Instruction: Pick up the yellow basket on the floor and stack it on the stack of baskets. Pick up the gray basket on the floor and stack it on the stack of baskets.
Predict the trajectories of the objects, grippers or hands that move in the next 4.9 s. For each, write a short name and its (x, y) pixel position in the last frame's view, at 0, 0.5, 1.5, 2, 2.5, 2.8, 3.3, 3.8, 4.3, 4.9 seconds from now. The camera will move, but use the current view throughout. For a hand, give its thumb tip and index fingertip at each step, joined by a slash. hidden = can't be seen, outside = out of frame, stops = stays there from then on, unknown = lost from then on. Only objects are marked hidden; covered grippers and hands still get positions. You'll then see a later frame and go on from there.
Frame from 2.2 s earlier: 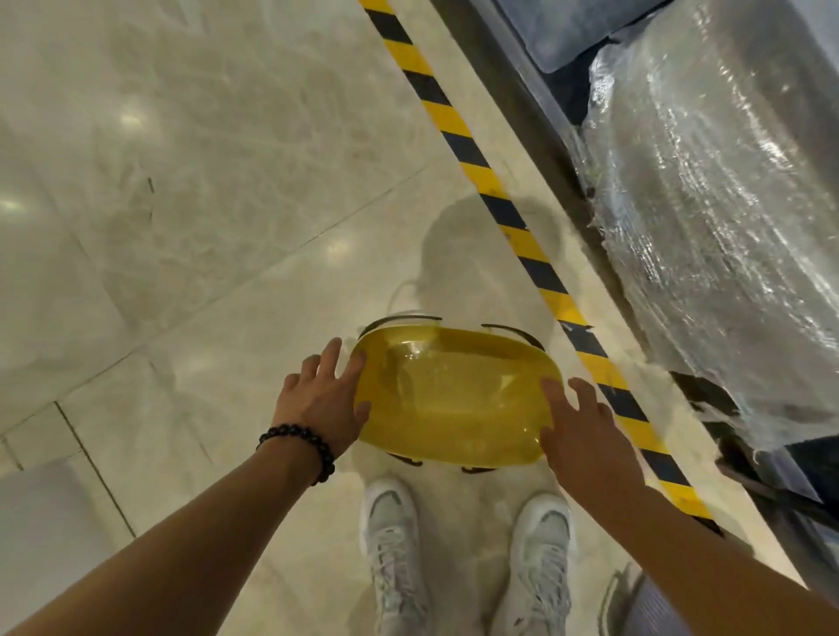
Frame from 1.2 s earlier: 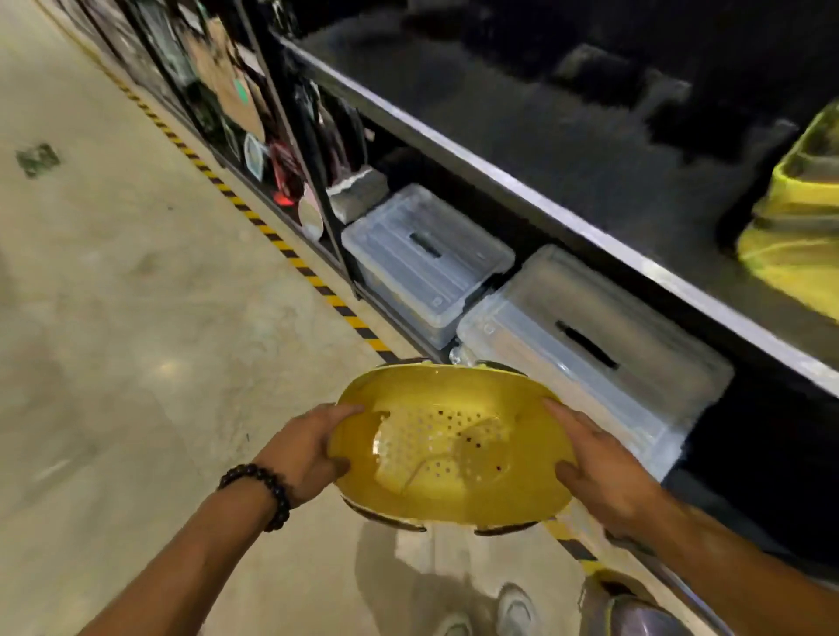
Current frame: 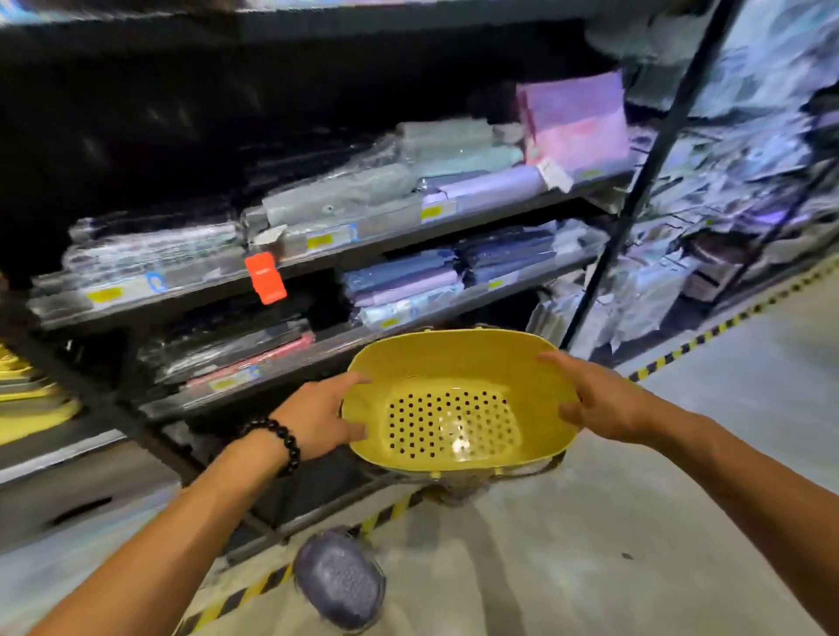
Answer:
yellow perforated basket: (461, 400) (585, 357) (504, 388) (482, 420) (479, 432) (472, 435) stops
left hand: (373, 432)/(377, 377) (511, 373)/(510, 334) (472, 426)/(451, 402) (452, 453)/(436, 429) (451, 462)/(434, 441) (447, 430)/(431, 416) (448, 371)/(422, 351) (434, 409)/(384, 389) (263, 557)/(166, 547) (126, 502)/(54, 476)
right hand: (566, 410)/(546, 351) (671, 369)/(652, 323) (542, 370)/(520, 350) (518, 405)/(501, 387) (509, 415)/(495, 397) (495, 400)/(485, 383) (471, 350)/(452, 328) (432, 360)/(393, 329) (313, 447)/(255, 411) (189, 446)/(141, 411)

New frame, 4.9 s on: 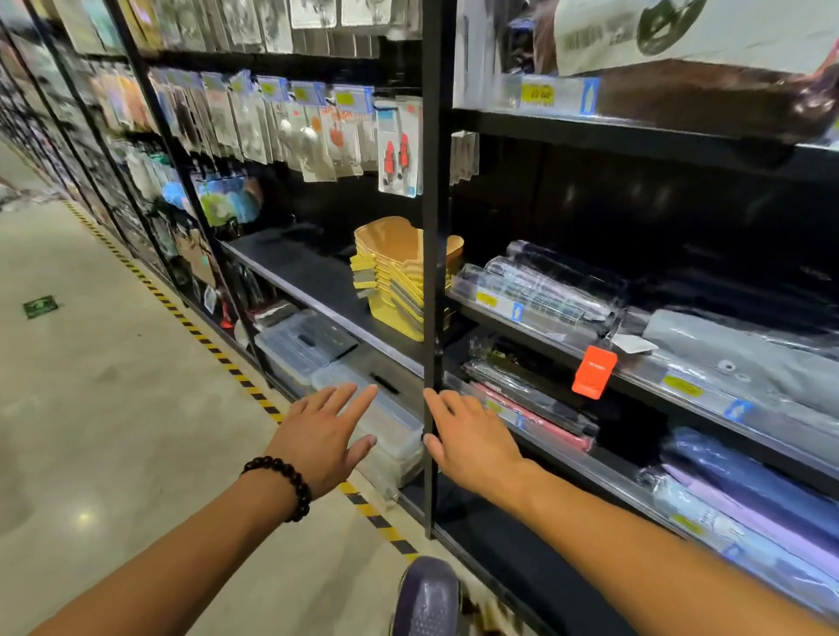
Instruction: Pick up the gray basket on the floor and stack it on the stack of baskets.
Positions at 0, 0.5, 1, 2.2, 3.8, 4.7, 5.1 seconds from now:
gray basket with yellow handles: (427, 601) (427, 601) (427, 601) (427, 601) (444, 618) outside outside
left hand: (375, 433)/(371, 383) (414, 372)/(427, 339) (427, 403)/(461, 388) (423, 528)/(454, 526) (429, 565)/(458, 563) (484, 599)/(551, 606) outside
right hand: (428, 436)/(431, 388) (459, 403)/(471, 367) (467, 459)/(504, 449) (416, 634)/outside outside outside outside

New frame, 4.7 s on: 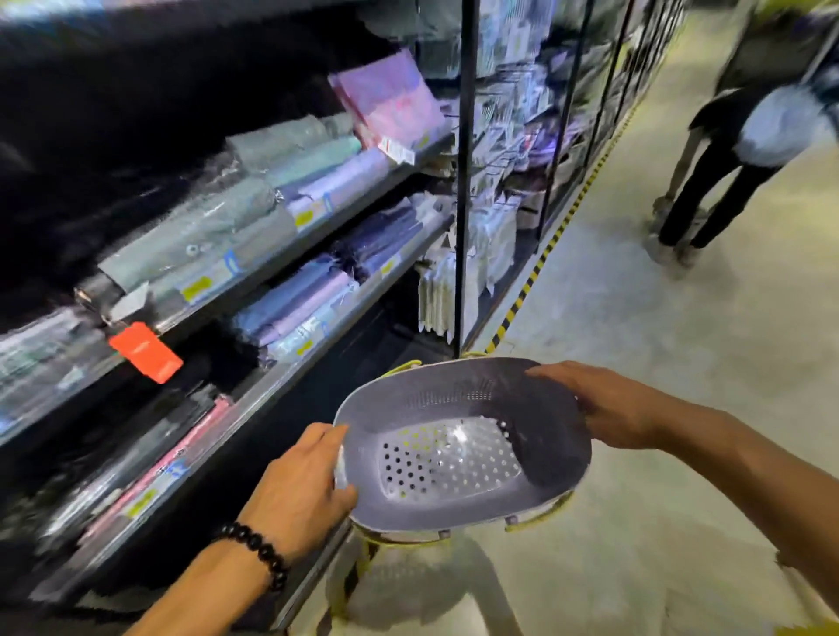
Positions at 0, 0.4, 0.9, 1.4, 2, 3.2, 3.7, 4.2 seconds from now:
gray basket with yellow handles: (461, 446) (497, 404) (486, 294) (439, 304) (431, 353) (424, 400) stops
left hand: (354, 490)/(358, 429) (404, 441)/(394, 389) (416, 332)/(409, 299) (413, 345)/(385, 329) (417, 399)/(389, 385) (415, 429)/(389, 419) (387, 330)/(359, 317) (410, 259)/(375, 239)
right hand: (552, 422)/(520, 391) (581, 369)/(545, 345) (541, 250)/(512, 235) (471, 256)/(442, 250) (445, 306)/(426, 305) (438, 366)/(419, 357) (412, 287)/(389, 271) (432, 210)/(406, 187)

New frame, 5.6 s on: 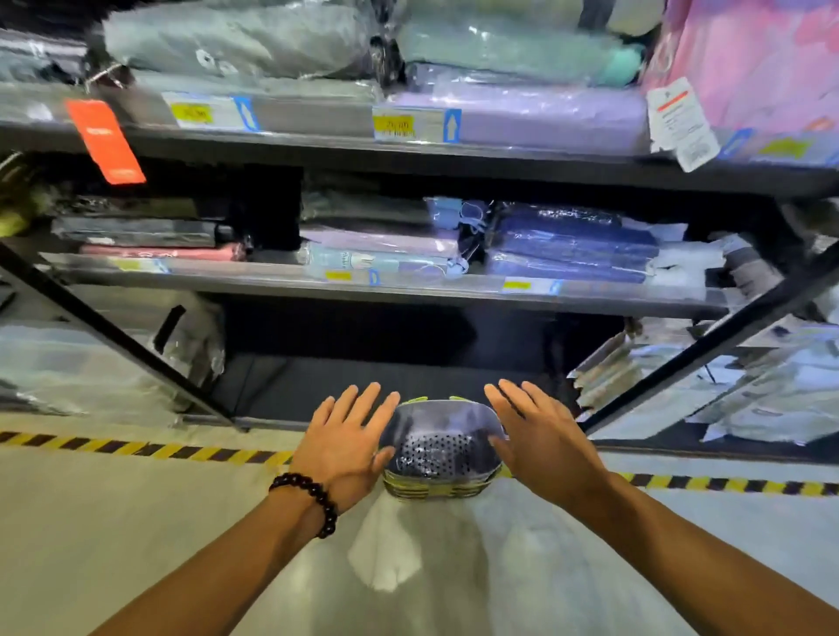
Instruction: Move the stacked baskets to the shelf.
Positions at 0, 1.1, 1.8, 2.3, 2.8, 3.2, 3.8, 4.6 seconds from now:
yellow perforated basket: (439, 484) (439, 484) (440, 482) (441, 481) (447, 482) (470, 463) (446, 409) (423, 360)
gray basket with yellow handles: (442, 439) (442, 439) (443, 440) (442, 439) (449, 437) (471, 407) (452, 360) (429, 322)
stack of yellow and gray baskets: (439, 493) (439, 493) (437, 496) (437, 497) (442, 498) (462, 486) (439, 437) (419, 387)
left hand: (392, 450)/(391, 394) (385, 508)/(373, 479) (413, 499)/(401, 473) (412, 500)/(393, 467) (415, 501)/(396, 466) (428, 486)/(402, 445) (408, 437)/(383, 402) (398, 390)/(378, 359)
right hand: (494, 440)/(493, 392) (486, 498)/(494, 475) (464, 503)/(480, 471) (461, 497)/(475, 471) (468, 499)/(483, 475) (488, 482)/(506, 447) (462, 434)/(479, 408) (443, 393)/(457, 367)

